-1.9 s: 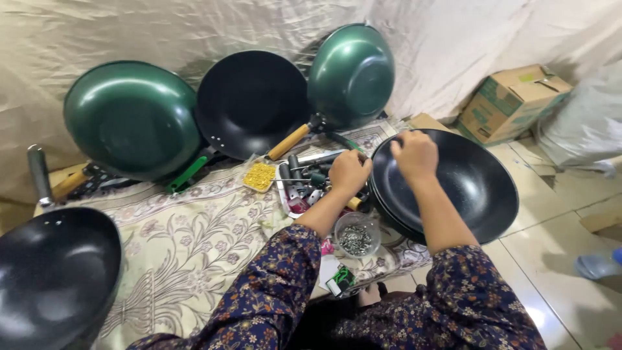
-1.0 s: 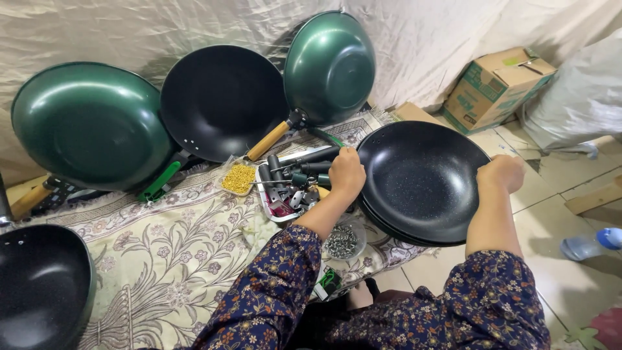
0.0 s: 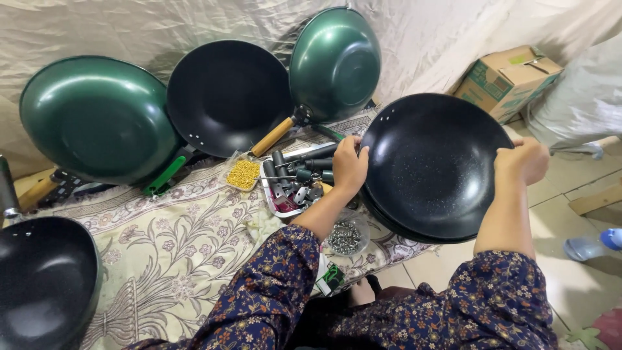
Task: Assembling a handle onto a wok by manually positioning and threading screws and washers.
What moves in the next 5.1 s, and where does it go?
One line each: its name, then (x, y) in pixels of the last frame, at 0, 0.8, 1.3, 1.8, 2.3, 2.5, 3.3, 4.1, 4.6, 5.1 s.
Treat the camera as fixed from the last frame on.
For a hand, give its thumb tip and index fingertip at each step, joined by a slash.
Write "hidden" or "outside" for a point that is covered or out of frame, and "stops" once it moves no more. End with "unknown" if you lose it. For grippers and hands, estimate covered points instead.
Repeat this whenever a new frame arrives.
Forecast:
black wok with green outside, no handle: (435, 166) (246, 171) (179, 236) (176, 270) (176, 268) (178, 267) (166, 276) (155, 270) (147, 269) (146, 265)
left hand: (365, 150)/(360, 141) (168, 151)/(160, 148) (101, 201)/(100, 206) (123, 219)/(121, 222) (130, 214)/(129, 218) (136, 211)/(133, 214) (196, 195)/(196, 190) (213, 201)/(213, 191) (220, 201)/(214, 198) (264, 210)/(261, 199)
right hand: (506, 154)/(511, 152) (331, 134)/(342, 134) (264, 203)/(271, 197) (265, 252)/(275, 256) (244, 227)/(253, 214) (242, 221)/(241, 205) (244, 232)/(251, 232) (243, 252)/(252, 247) (236, 263)/(247, 256) (275, 211)/(280, 200)

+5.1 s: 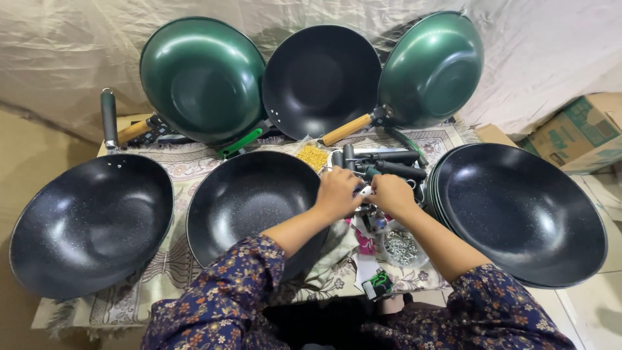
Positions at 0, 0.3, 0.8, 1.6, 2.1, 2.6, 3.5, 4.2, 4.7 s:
silver metal handle bracket: (365, 192) (366, 192) (367, 190) (339, 186) (328, 199) (339, 197) (340, 198) (319, 194) (312, 194)
left hand: (360, 197)/(360, 185) (360, 205)/(365, 188) (361, 197)/(366, 182) (327, 193)/(320, 198) (332, 203)/(333, 207) (336, 229)/(318, 214) (318, 233)/(318, 208) (288, 200)/(289, 191) (289, 201)/(290, 193)
right hand: (370, 201)/(376, 191) (364, 203)/(374, 191) (363, 201)/(373, 187) (350, 188)/(348, 177) (334, 201)/(335, 192) (341, 202)/(340, 196) (335, 201)/(334, 197) (313, 193)/(311, 186) (311, 193)/(308, 186)

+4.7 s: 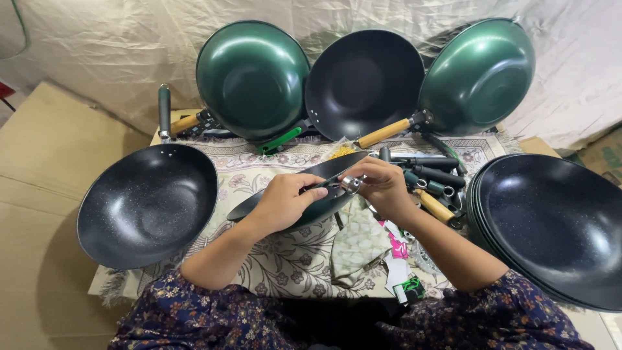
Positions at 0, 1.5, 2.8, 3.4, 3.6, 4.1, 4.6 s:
silver metal handle bracket: (346, 185) (334, 180) (331, 177) (342, 187) stops
left hand: (323, 190)/(324, 182) (321, 192)/(320, 182) (319, 191)/(318, 179) (326, 202)/(327, 188) (326, 204)/(327, 189) stops
right hand: (345, 184)/(342, 177) (344, 175)/(343, 169) (333, 184)/(350, 153) (342, 197)/(345, 171) (342, 198)/(344, 174) stops

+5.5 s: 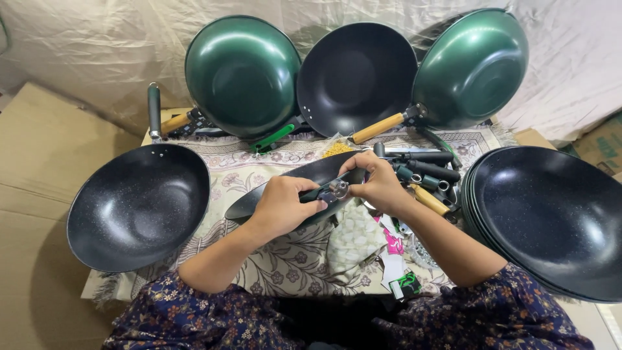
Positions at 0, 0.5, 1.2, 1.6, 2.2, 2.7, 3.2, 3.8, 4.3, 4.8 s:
silver metal handle bracket: (334, 191) (334, 190) (336, 190) (338, 191) (343, 189) (343, 189) (343, 187) (339, 191) (336, 197) (337, 210)
small silver screw: hidden hidden hidden hidden hidden hidden hidden hidden (364, 167) (318, 179)
left hand: (323, 205)/(320, 192) (321, 203)/(319, 190) (324, 204)/(321, 190) (326, 202)/(324, 194) (329, 200)/(327, 193) (328, 199)/(326, 190) (329, 199)/(327, 191) (324, 201)/(323, 191) (319, 205)/(320, 196) (319, 215)/(321, 207)
right hand: (338, 196)/(340, 175) (338, 197)/(339, 174) (339, 196)/(341, 173) (340, 195)/(344, 176) (359, 193)/(364, 156) (424, 242)/(423, 242) (420, 233)/(424, 235) (419, 224)/(425, 221) (366, 168)/(369, 160) (321, 180)/(319, 173)

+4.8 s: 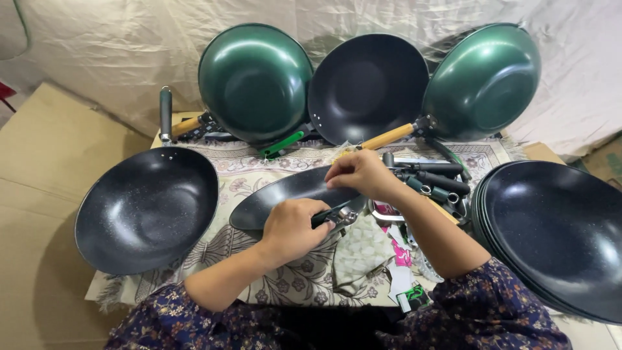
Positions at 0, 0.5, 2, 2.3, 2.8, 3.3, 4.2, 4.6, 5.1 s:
silver metal handle bracket: (345, 218) (348, 221) (350, 223) (351, 222) (349, 219) (345, 207) (349, 207) (347, 206) (346, 200)
small silver screw: (328, 187) (333, 207) hidden hidden hidden hidden hidden hidden hidden
left hand: (328, 222)/(329, 214) (331, 226)/(332, 216) (333, 231)/(331, 226) (334, 232)/(330, 225) (331, 230)/(328, 225) (331, 220)/(328, 212) (331, 216)/(329, 205) (330, 216)/(330, 205) (333, 211)/(332, 201)
right hand: (330, 187)/(328, 180) (338, 212)/(331, 210) (344, 220)/(325, 211) (342, 217)/(324, 213) (347, 200)/(329, 199) (357, 200)/(321, 193) (350, 206)/(338, 192) (385, 209)/(387, 197) (422, 254)/(416, 253)

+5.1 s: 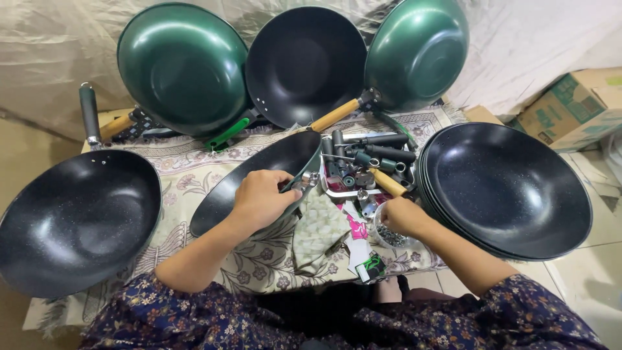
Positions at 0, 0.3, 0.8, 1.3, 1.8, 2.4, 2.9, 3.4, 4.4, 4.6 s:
small silver nut: hidden hidden hidden (309, 188) (302, 186) (301, 187) (297, 187) (302, 187) (294, 188) (293, 188)
right hand: (388, 223)/(383, 223) (385, 222)/(383, 222) (386, 214)/(387, 213) (312, 191)/(312, 184) (306, 184)/(306, 181) (302, 184)/(302, 182) (302, 186)/(299, 182) (306, 184)/(301, 181) (299, 185)/(294, 186) (299, 188)/(294, 191)

